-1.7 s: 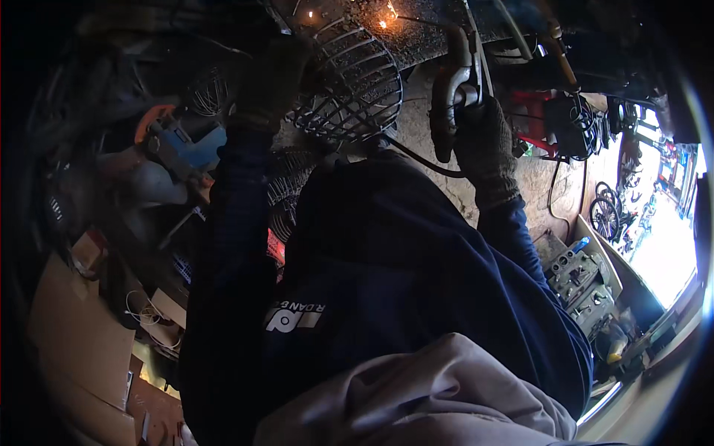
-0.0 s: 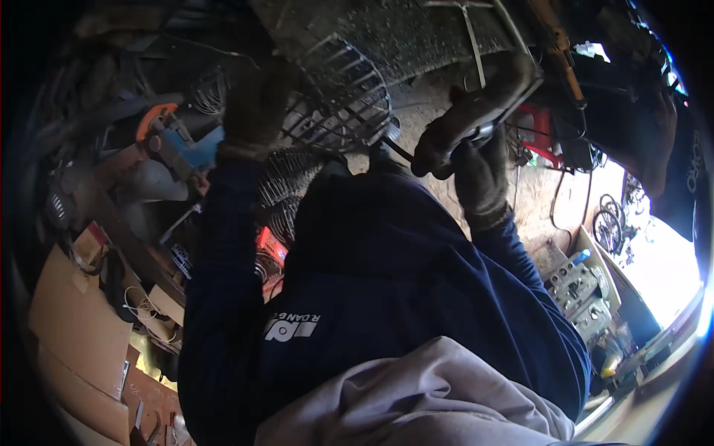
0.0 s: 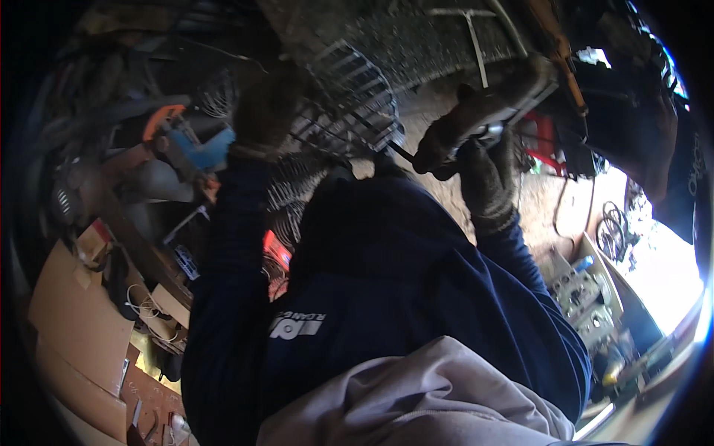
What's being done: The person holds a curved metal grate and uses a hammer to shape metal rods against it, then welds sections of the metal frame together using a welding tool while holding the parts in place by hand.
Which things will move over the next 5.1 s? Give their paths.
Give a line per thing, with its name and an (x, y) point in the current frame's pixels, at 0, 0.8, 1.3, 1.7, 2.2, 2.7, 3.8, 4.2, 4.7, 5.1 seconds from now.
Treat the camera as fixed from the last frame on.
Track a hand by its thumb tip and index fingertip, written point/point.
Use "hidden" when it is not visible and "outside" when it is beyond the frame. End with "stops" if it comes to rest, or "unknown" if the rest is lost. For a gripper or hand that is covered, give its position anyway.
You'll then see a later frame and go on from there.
curved metal wire basket grate: (344, 100) (210, 220) (222, 166) (291, 125) (329, 116) (338, 119) (340, 119) (341, 116) stops
metal chipping hammer: (474, 37) (474, 37) (474, 37) (474, 37) (492, 46) (421, 75) (395, 85) (419, 76) (407, 80) (412, 73)
left hand: (303, 84)/(303, 78) (172, 234)/(162, 228) (172, 175)/(174, 181) (235, 110)/(232, 112) (294, 84)/(295, 79) (298, 91)/(301, 85) (297, 90)/(301, 76) stops

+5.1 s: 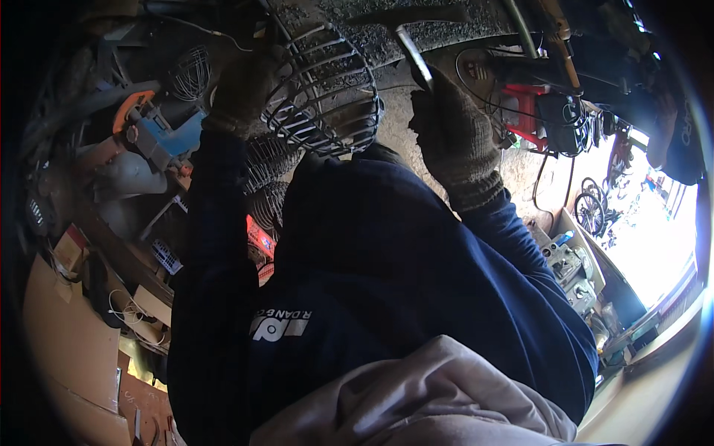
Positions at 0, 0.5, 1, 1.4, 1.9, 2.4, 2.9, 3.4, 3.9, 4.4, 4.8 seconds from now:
metal chipping hammer: (408, 46) (405, 45) (391, 52) (405, 42) (392, 51) (389, 47) (399, 46) (404, 39) (393, 48) (398, 56) (417, 64)
right hand: (407, 99)/(414, 73) (408, 98)/(415, 70) (413, 98)/(419, 70) (415, 93)/(422, 63) (413, 96)/(419, 67) (416, 91)/(421, 62) (414, 94)/(419, 65) (416, 89)/(420, 60) (415, 95)/(421, 64) (421, 101)/(426, 69) (422, 112)/(428, 80)

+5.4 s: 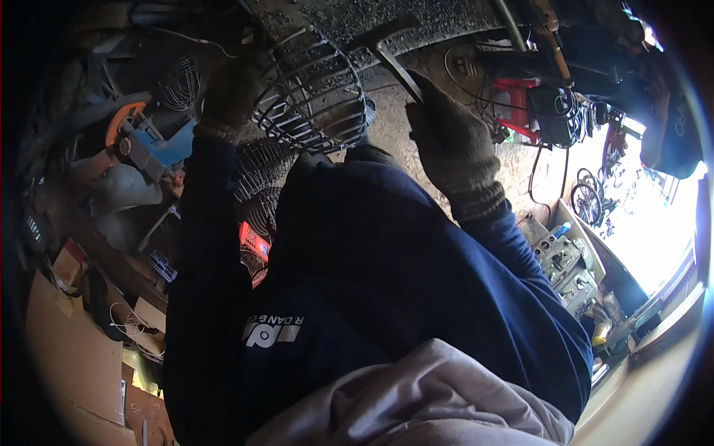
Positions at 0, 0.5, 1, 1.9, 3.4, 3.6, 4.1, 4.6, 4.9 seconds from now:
curved metal wire basket grate: (312, 90) (313, 91) (313, 92) (312, 90) (296, 105) (286, 116) (289, 106) (258, 114) (223, 124)
metal chipping hammer: (392, 65) (404, 82) (400, 86) (384, 46) (424, 18) (432, 13) (453, 13) (455, 34) (455, 34)
left hand: (261, 73)/(265, 55) (260, 73)/(265, 53) (262, 70)/(263, 56) (257, 72)/(266, 54) (224, 97)/(217, 94) (204, 110)/(203, 103) (208, 101)/(197, 86) (176, 118)/(185, 116) (158, 145)/(161, 137)
right hand: (414, 110)/(416, 77) (423, 126)/(425, 94) (420, 129)/(421, 97) (407, 96)/(407, 63) (423, 52)/(426, 44) (428, 40)/(434, 40) (435, 47)/(461, 32) outside unknown

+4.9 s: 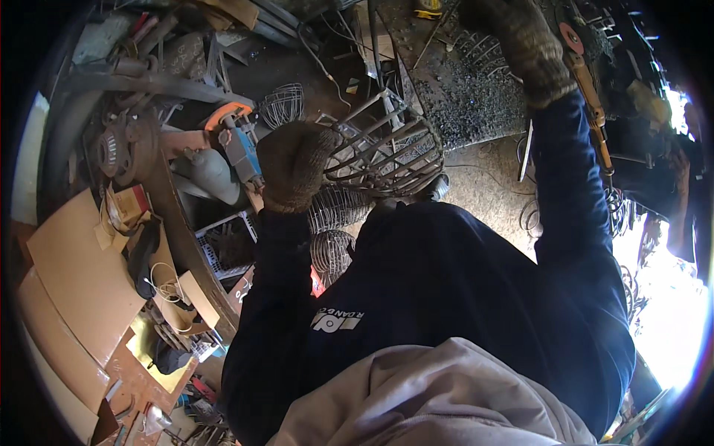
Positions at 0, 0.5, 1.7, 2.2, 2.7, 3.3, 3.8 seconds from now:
curved metal wire basket grate: (383, 147) (365, 149) (340, 148) (312, 139) (439, 98) (448, 81) (481, 82)
welding electrode holder with cable: hidden outside outside (599, 137) (586, 243) (557, 221) (568, 220)
left hand: (327, 138)/(324, 134) (308, 154)/(312, 145) (277, 157)/(278, 158) (237, 135)/(240, 128) (427, 38)/(419, 39) (478, 33)/(474, 24) (528, 43)/(517, 27)
right hand: outside outside outside (589, 187)/(570, 146) (570, 250)/(567, 217) (535, 237)/(544, 215) (554, 226)/(551, 204)

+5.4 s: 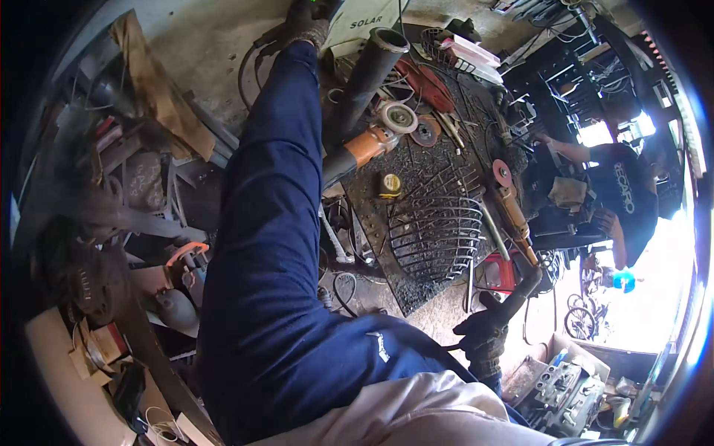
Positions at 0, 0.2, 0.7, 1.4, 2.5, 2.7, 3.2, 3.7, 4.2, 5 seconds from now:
curved metal wire basket grate: (436, 236) (436, 236) (436, 236) (436, 236) (442, 236) (438, 233) (437, 253) (358, 295) (368, 295) (370, 302)
welding electrode holder with cable: (508, 307) (511, 308) (509, 305) (508, 308) (507, 308) (505, 306) (493, 296) (468, 304) (453, 303) (447, 305)
left hand: (328, 13)/(314, 8) (337, 16)/(322, 10) (336, 14)/(322, 10) (332, 13)/(319, 13) (466, 214)/(448, 181) (468, 211)/(445, 183) (463, 236)/(431, 217) (343, 304)/(325, 299) (349, 298)/(340, 293) (361, 312)/(350, 301)
right hand: (484, 299)/(510, 277) (487, 310)/(488, 299) (492, 307)/(487, 297) (489, 307)/(487, 297) (488, 314)/(486, 296) (488, 316)/(486, 298) (481, 312)/(480, 291) (465, 322)/(468, 304) (455, 321)/(459, 307) (452, 324)/(454, 309)

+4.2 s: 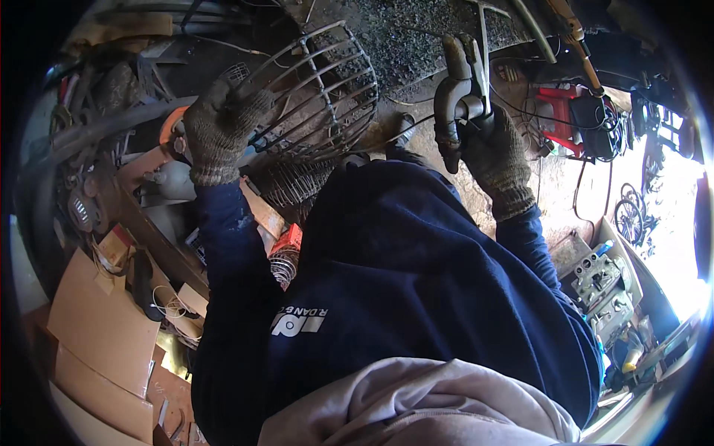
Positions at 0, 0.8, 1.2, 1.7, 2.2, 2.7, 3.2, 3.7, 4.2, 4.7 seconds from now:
curved metal wire basket grate: (316, 91) (320, 101) (324, 99) (328, 97) (332, 97) (331, 98) (332, 100) (325, 104) (324, 102) (330, 101)
left hand: (263, 96)/(251, 93) (280, 110)/(257, 98) (294, 100)/(272, 84) (302, 88)/(275, 83) (307, 86)/(277, 83) (293, 86)/(277, 80) (304, 88)/(276, 88) (281, 91)/(267, 82) (279, 88)/(270, 81) (269, 92)/(266, 81)
right hand: (458, 127)/(468, 107) (458, 134)/(463, 113) (458, 142)/(465, 117) (460, 139)/(471, 117) (464, 131)/(472, 113) (461, 127)/(473, 115) (465, 130)/(469, 115) (455, 126)/(466, 107) (462, 132)/(472, 113) (465, 135)/(472, 116)

